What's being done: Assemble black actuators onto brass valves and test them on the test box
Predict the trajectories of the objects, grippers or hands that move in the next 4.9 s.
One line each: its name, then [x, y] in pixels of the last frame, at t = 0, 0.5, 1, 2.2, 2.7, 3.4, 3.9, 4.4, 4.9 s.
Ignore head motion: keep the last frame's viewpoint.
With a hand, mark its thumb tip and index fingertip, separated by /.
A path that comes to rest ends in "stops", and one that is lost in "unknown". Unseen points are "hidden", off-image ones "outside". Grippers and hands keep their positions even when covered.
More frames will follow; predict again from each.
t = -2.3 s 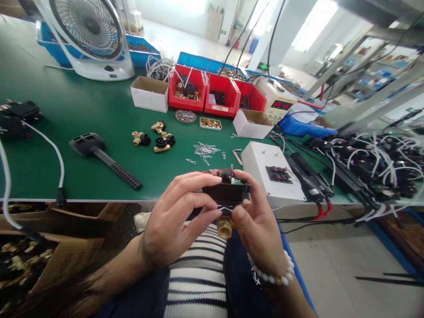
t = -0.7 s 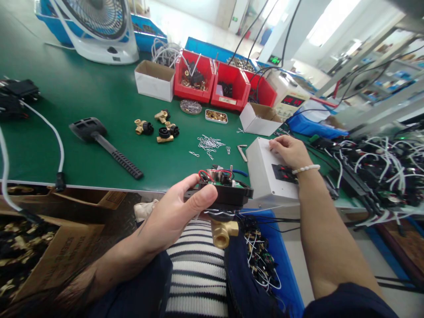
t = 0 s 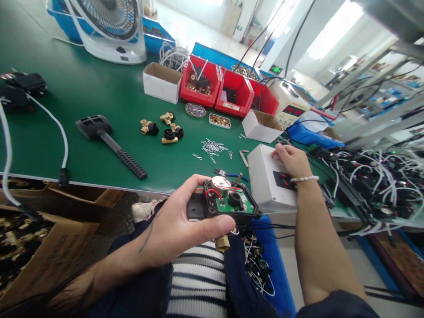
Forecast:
black actuator with brass valve attached: [227, 203] [226, 208] [227, 210] [222, 191] [220, 189] [217, 191] [205, 188] [181, 194] [180, 196]
left hand: [237, 222]/[224, 192] [239, 237]/[227, 193] [241, 239]/[227, 193] [212, 177]/[227, 180] [209, 175]/[220, 172] [198, 173]/[223, 187] [198, 174]/[221, 185] [195, 185]/[214, 190] [195, 177]/[211, 192]
right hand: [274, 142]/[272, 155] [273, 148]/[273, 154] [272, 148]/[273, 154] [271, 149]/[272, 153] [270, 150]/[272, 153] [270, 152]/[270, 153] [268, 152]/[270, 153] [278, 137]/[275, 154] [273, 139]/[274, 155]

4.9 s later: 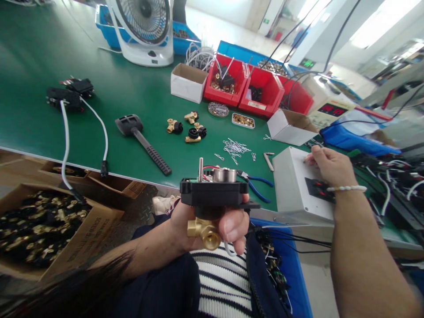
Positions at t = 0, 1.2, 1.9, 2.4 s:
black actuator with brass valve attached: [213, 197] [220, 194] [243, 195] [249, 195]
left hand: [231, 179]/[245, 197] [225, 175]/[253, 195] [246, 185]/[247, 184] [251, 180]/[247, 185]
right hand: [308, 143]/[307, 160] [305, 152]/[303, 157] stops

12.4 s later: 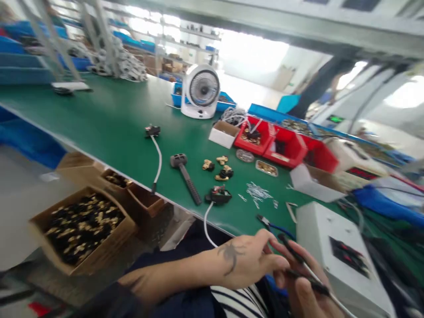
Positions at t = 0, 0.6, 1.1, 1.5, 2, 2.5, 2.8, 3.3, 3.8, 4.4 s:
black actuator with white cable: [219, 195] [219, 195] [219, 195] [219, 195] [219, 195] [219, 195] [219, 195] [232, 206] [285, 262] [242, 213]
white test cable with black connector: [318, 284] outside outside outside outside [326, 295] [281, 279] stops
left hand: [285, 256]/[282, 250] [304, 283]/[311, 282] [302, 281]/[304, 289] [304, 279]/[286, 300] [304, 280]/[284, 295] [284, 270]/[267, 279] [261, 256]/[256, 253] [234, 214]/[234, 197] [281, 282]/[286, 236] [246, 221]/[240, 205]
right hand: [313, 283]/[296, 246] outside outside outside outside/[360, 307] [328, 294]/[304, 288] [351, 261]/[339, 265] [329, 215]/[328, 220] [336, 213]/[336, 222] [322, 307]/outside

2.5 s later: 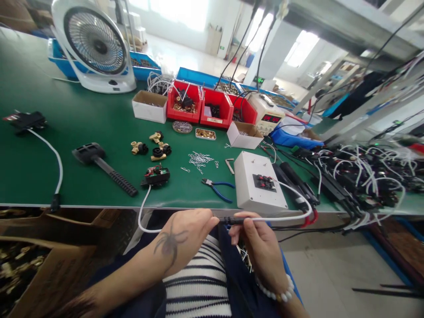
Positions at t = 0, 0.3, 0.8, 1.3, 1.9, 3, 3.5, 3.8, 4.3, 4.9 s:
black actuator with white cable: [156, 176] [156, 176] [170, 182] [198, 214] [178, 184] [167, 181] stops
brass valve with black collar: [158, 154] [158, 154] [158, 154] [158, 154] [158, 154] [200, 211] [209, 214] [189, 191] [188, 214] [185, 202]
blue-handled cutting pliers: [218, 187] [218, 187] [218, 187] [218, 187] [218, 187] [218, 187] [218, 187] [216, 185] [218, 186] [258, 211]
white test cable with black connector: [241, 220] [214, 225] [214, 225] [214, 225] [214, 225] hidden hidden hidden hidden hidden
left hand: [214, 217]/[207, 231] [202, 214]/[200, 213] [174, 188]/[171, 171] [201, 232]/[195, 190] [183, 190]/[177, 178] [193, 219]/[201, 200] [185, 187]/[189, 182] [185, 194]/[190, 184] [186, 205]/[196, 205] [189, 210]/[191, 193]
right hand: [244, 218]/[231, 222] [257, 186]/[253, 192] [250, 157]/[251, 161] [251, 154]/[254, 160] [238, 230]/[244, 245] [209, 201]/[192, 214] [211, 227]/[199, 203] [202, 195]/[207, 180] [218, 188]/[215, 196] [242, 214]/[223, 204]

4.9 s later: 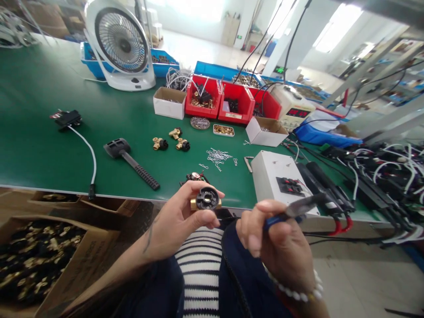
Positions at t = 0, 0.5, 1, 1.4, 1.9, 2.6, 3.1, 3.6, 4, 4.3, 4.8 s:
brass valve with black collar: [206, 200] [207, 200] [206, 209] [200, 208] [199, 214] [200, 214] [202, 216] [202, 199] [203, 201] [203, 212] [198, 216]
blue-handled cutting pliers: [286, 215] [247, 223] [242, 223] [237, 221] [236, 221] [233, 221] [234, 220] [239, 221] [235, 223] stops
left hand: [218, 209]/[217, 191] [218, 219]/[213, 179] [226, 222]/[214, 193] [222, 216]/[213, 196] [225, 219]/[214, 204] [225, 219]/[216, 206] [224, 219]/[215, 212] [216, 211]/[212, 184] [222, 222]/[213, 183] [229, 229]/[217, 203] [229, 231]/[214, 208]
right hand: [284, 219]/[259, 207] [237, 218]/[217, 238] [233, 213]/[216, 241] [227, 209]/[217, 245] [230, 208]/[224, 256] [226, 208]/[217, 248] [227, 207]/[217, 244] [233, 206]/[219, 239] [228, 209]/[218, 246] [224, 213]/[215, 253] [225, 214]/[215, 252]

